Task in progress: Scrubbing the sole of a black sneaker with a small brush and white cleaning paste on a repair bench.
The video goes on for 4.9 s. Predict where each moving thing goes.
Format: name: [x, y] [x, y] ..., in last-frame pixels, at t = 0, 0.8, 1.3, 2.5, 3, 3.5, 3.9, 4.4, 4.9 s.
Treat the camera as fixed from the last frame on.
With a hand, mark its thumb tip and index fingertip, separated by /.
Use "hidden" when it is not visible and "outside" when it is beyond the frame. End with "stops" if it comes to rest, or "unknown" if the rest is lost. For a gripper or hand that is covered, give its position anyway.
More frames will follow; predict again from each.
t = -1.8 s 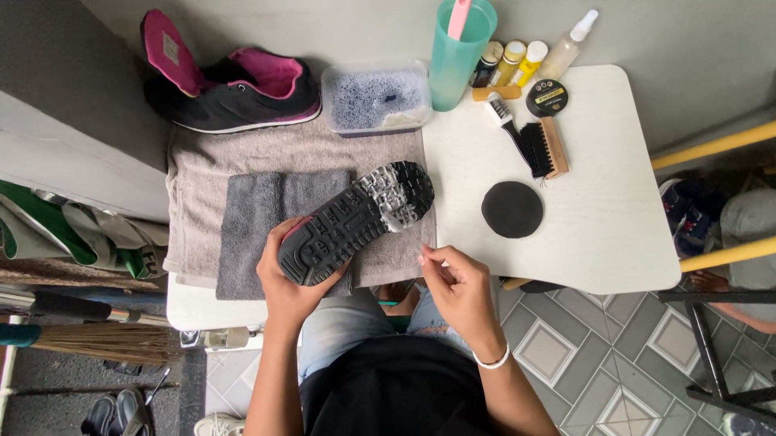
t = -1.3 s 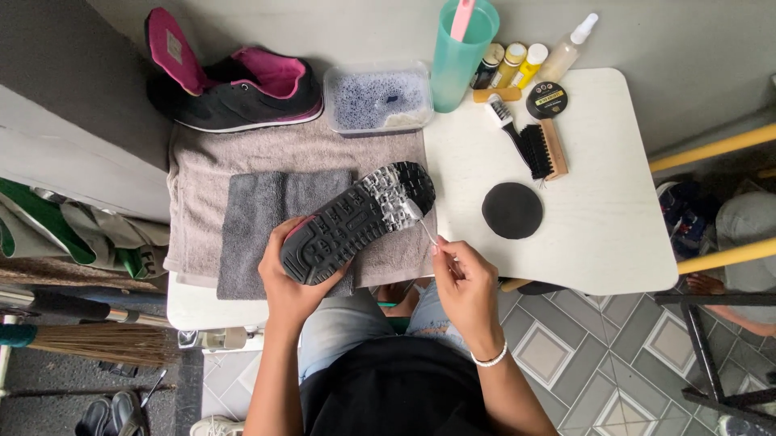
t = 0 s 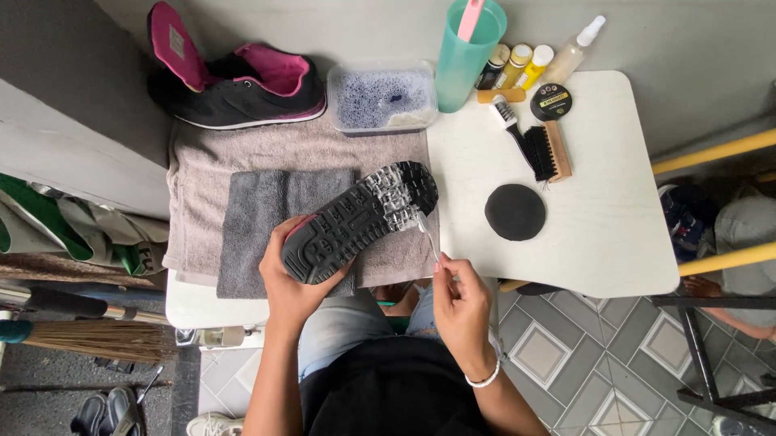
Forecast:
small clear-handled toothbrush: [430, 240] [422, 230] [415, 224] [407, 206] [404, 198] [402, 196] [413, 182] [408, 195] [408, 200]
right hand: [442, 267]/[437, 266] [434, 256]/[428, 259] [428, 247]/[422, 250] [419, 233]/[414, 238] [419, 223]/[413, 226] [415, 219]/[406, 223] [428, 206]/[423, 212] [419, 218]/[414, 223] [420, 227]/[412, 229]

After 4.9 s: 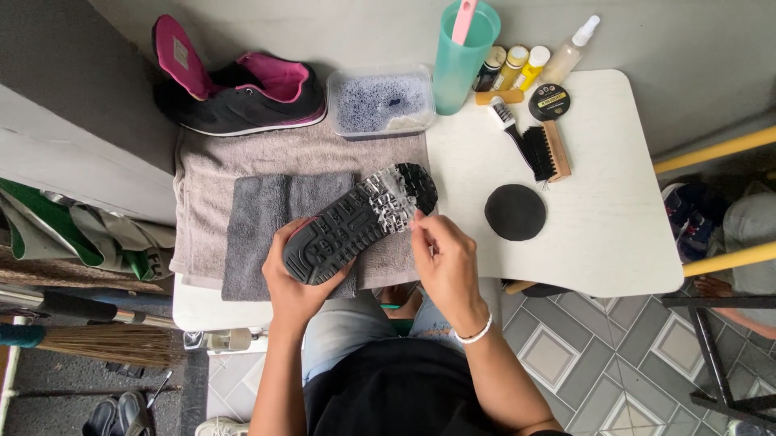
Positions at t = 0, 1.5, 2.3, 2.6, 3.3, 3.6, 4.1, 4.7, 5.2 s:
small clear-handled toothbrush: [406, 201] [414, 233] [430, 225] [417, 224] [400, 199] [415, 235] [422, 233] [418, 207] [424, 210]
left hand: [350, 257]/[305, 222] [350, 258]/[306, 221] [350, 259]/[306, 223] [351, 259]/[306, 223] [350, 260]/[307, 222] [350, 259]/[308, 219] [350, 260]/[306, 220] [351, 261]/[287, 206] [353, 252]/[304, 210]
right hand: [419, 228]/[411, 230] [425, 259]/[420, 266] [439, 249]/[435, 254] [430, 246]/[425, 250] [409, 222]/[407, 222] [428, 259]/[424, 261] [436, 253]/[434, 258] [429, 229]/[428, 230] [435, 232]/[434, 236]

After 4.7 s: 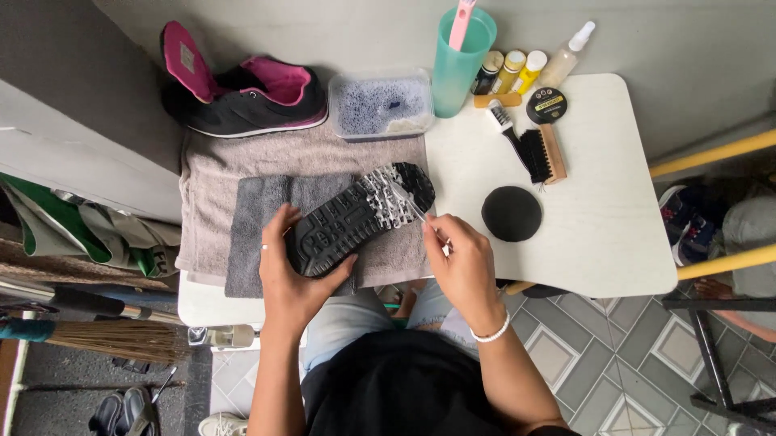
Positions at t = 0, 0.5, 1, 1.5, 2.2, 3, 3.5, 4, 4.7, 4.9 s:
small clear-handled toothbrush: [415, 207] [420, 210] [409, 200] [394, 186] [397, 219] [390, 184] [396, 182] [400, 182] [422, 224] [399, 184]
left hand: [350, 259]/[287, 205] [351, 250]/[304, 209] stops
right hand: [425, 228]/[424, 229] [431, 231]/[430, 235] [419, 220]/[418, 219] [403, 205]/[401, 205] [413, 244]/[409, 241] [399, 205]/[397, 204] [408, 200]/[406, 205] [412, 200]/[409, 203] [440, 247]/[439, 253] [410, 200]/[410, 208]

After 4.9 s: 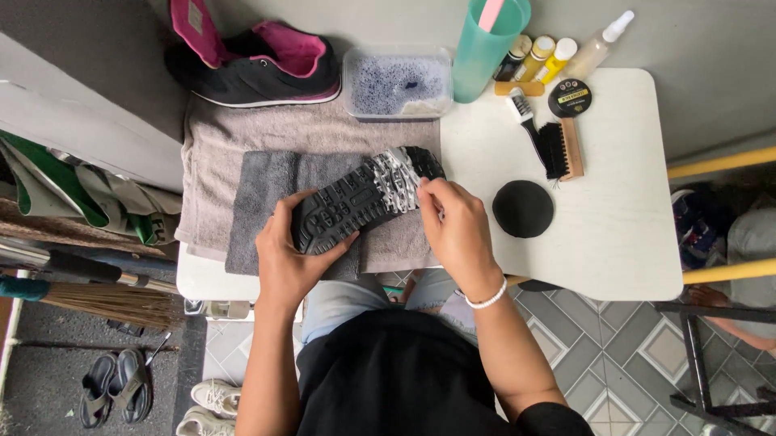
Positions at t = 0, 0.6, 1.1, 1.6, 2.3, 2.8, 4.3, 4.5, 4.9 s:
small clear-handled toothbrush: [412, 173] [404, 183] [408, 202] [404, 201] [384, 185] [396, 218] [412, 201] [405, 174] [414, 174]
right hand: [422, 191]/[421, 199] [416, 205]/[411, 209] [421, 224]/[417, 226] [414, 227]/[410, 230] [395, 210]/[391, 206] [413, 242]/[409, 241] [423, 224]/[422, 226] [417, 202]/[413, 204] [425, 195]/[423, 197]

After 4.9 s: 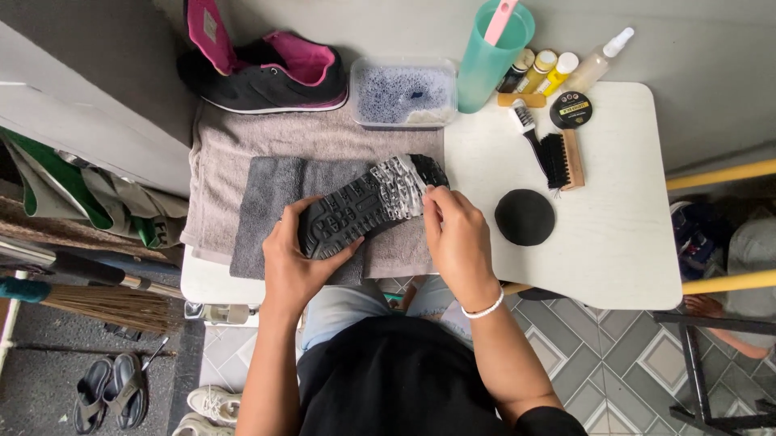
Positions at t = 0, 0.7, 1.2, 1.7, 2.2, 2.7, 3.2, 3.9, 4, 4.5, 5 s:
small clear-handled toothbrush: [418, 179] [435, 214] [399, 196] [425, 180] [405, 194] [428, 185] [427, 203] [415, 221] [441, 209] [413, 227] [433, 209]
left hand: [362, 243]/[318, 197] [358, 243]/[315, 197] [360, 246]/[318, 203] [360, 248]/[323, 209] [362, 249]/[324, 209] [363, 248]/[324, 210] [365, 251]/[324, 212] [371, 249]/[326, 218] stops
right hand: [430, 199]/[427, 201] [449, 237]/[446, 241] [412, 218]/[410, 224] [436, 204]/[432, 206] [420, 216]/[418, 220] [437, 207]/[431, 211] [438, 224]/[433, 227] [428, 242]/[426, 245] [451, 236]/[448, 235] [424, 255]/[420, 259] [445, 233]/[441, 237]

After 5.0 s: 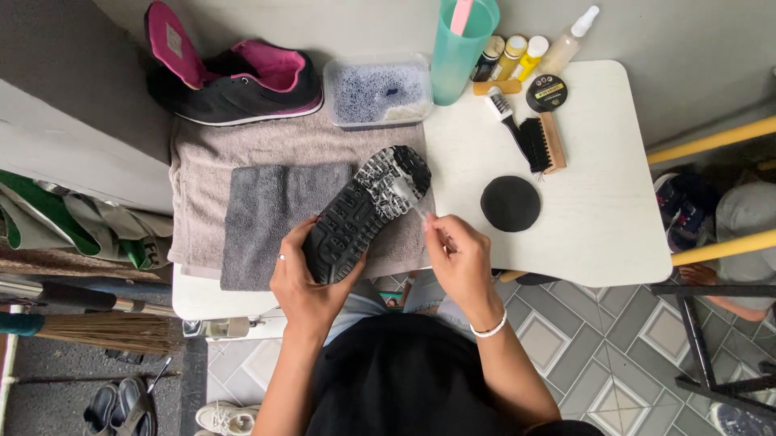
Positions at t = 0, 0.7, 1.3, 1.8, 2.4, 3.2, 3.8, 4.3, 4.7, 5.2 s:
small clear-handled toothbrush: [416, 205] [402, 206] [398, 196] [397, 181] [391, 178] [396, 175] [395, 174] [393, 183] [390, 184] [405, 165]
right hand: [430, 227]/[426, 232] [418, 229]/[416, 233] [413, 217]/[413, 218] [414, 202]/[412, 202] [408, 197]/[406, 198] [415, 193]/[411, 195] [409, 193]/[407, 197] [408, 202]/[410, 214] [411, 202]/[411, 216] [420, 185]/[417, 191]

